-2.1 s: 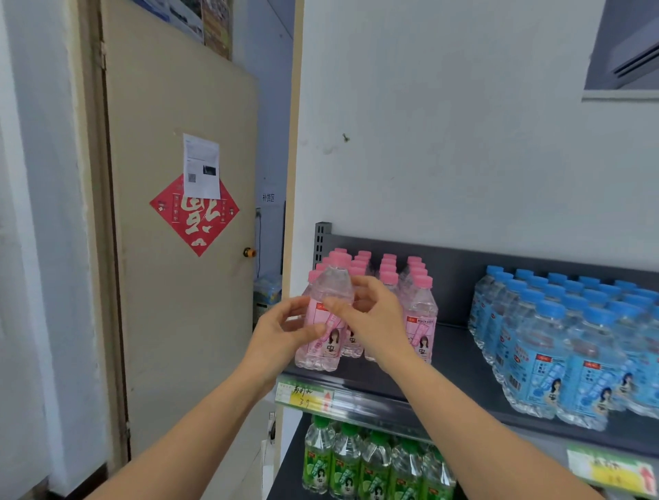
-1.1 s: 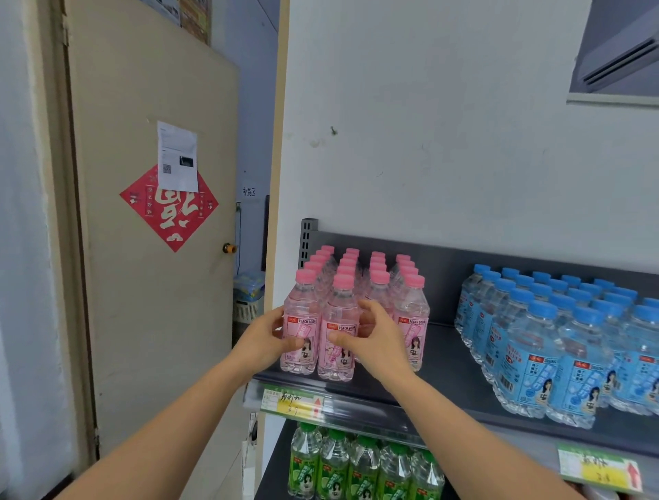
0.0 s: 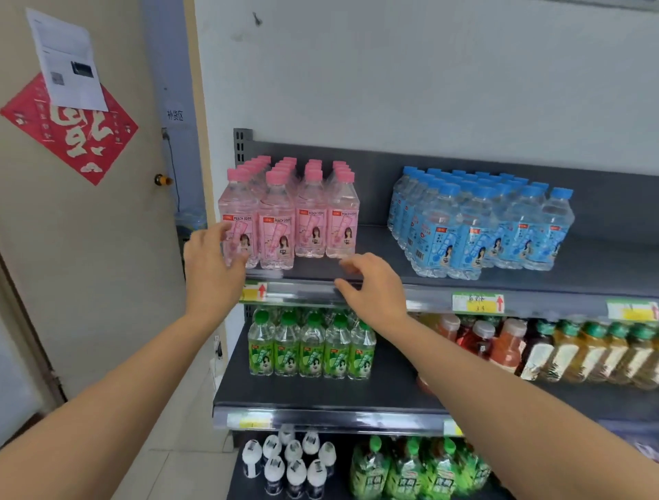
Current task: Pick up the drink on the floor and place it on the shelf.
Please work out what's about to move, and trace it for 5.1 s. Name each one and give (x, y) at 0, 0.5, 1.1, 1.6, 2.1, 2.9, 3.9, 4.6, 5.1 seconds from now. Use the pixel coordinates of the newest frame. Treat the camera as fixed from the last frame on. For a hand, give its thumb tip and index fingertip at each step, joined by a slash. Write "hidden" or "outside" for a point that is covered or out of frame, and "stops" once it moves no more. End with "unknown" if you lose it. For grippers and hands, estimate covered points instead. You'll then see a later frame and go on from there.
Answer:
green-label soda bottle: hidden outside outside outside outside outside outside (323, 396) (269, 357)
green-label soda bottle: hidden hidden outside outside outside outside outside (272, 429) (223, 390)
left hand: (245, 250)/(230, 226) (383, 447)/(377, 425) outside outside outside outside outside (281, 473)/(261, 442) (230, 427)/(218, 411)
right hand: (337, 279)/(339, 263) (458, 440)/(452, 420) outside outside outside outside outside (315, 417)/(321, 391) (265, 381)/(272, 362)

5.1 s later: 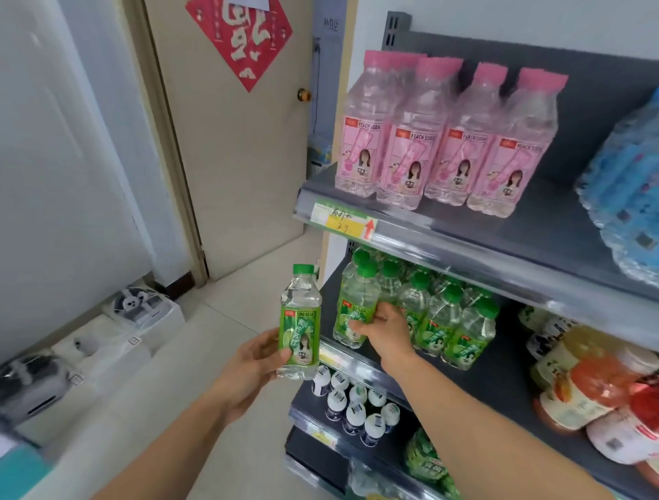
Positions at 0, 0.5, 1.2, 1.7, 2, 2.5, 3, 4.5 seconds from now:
green-label soda bottle: (357, 304) (344, 303) stops
green-label soda bottle: (301, 322) (288, 298) (329, 306) (385, 321) (377, 316) (371, 311) stops
left hand: (298, 360)/(295, 335) (286, 333)/(288, 320) (320, 341)/(327, 319) (338, 321)/(331, 299) (336, 317)/(334, 288) (338, 311)/(337, 308) (335, 322)/(326, 312) outside
right hand: (348, 325)/(360, 308) (336, 324)/(347, 305) (323, 305)/(340, 290) (373, 326)/(406, 305) (367, 323)/(397, 302) (360, 321)/(384, 316) (383, 345)/(395, 337) outside

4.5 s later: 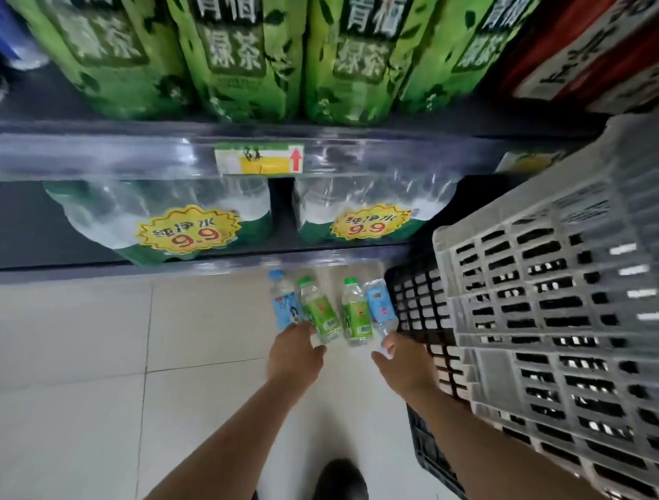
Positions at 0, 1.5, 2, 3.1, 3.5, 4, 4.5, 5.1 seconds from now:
green-label soda bottle: (319, 310) (332, 314) (231, 305) hidden hidden hidden hidden hidden
green-label soda bottle: (356, 311) (365, 323) (373, 298) hidden hidden hidden hidden hidden
left hand: (321, 343)/(313, 325) (374, 321)/(351, 307) unknown
right hand: (372, 350)/(380, 344) (359, 344)/(366, 328) (355, 362)/(374, 313) unknown

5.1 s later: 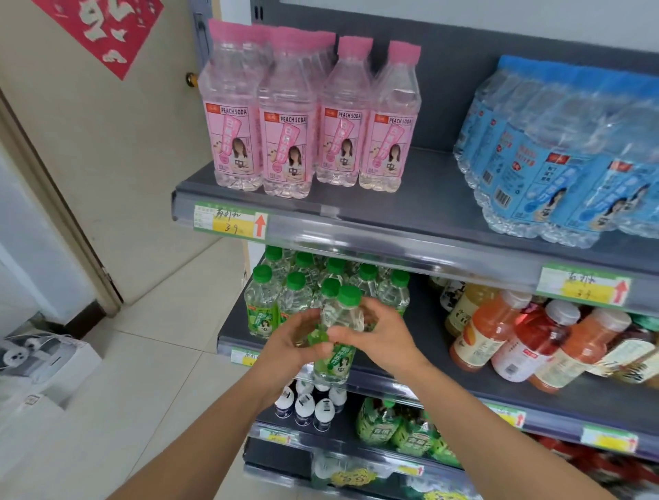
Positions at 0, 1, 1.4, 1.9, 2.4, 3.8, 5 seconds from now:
green-label soda bottle: (339, 336) (358, 323) (358, 322) (349, 316) stops
left hand: (336, 350)/(325, 314) (262, 314)/(259, 298) (261, 317)/(260, 300) (316, 398)/(302, 376) outside outside outside
right hand: (330, 335)/(341, 310) (347, 333)/(371, 314) (347, 337)/(375, 314) (425, 438)/(428, 439) outside outside outside

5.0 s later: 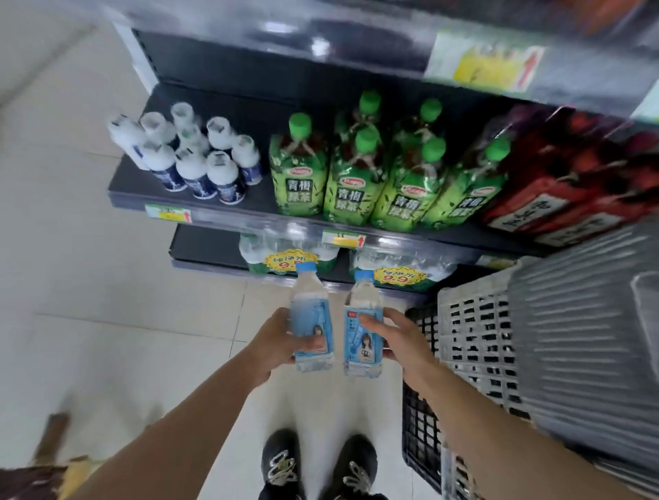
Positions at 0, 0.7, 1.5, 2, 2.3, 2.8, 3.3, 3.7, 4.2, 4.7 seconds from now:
blue-label soda bottle: (311, 318) (352, 155) hidden hidden hidden hidden hidden hidden hidden hidden
blue-label soda bottle: (364, 325) (562, 171) hidden hidden hidden hidden hidden hidden hidden hidden
left hand: (327, 345)/(308, 322) (457, 291)/(337, 118) unknown
right hand: (357, 320)/(364, 318) (648, 131)/(585, 89) unknown

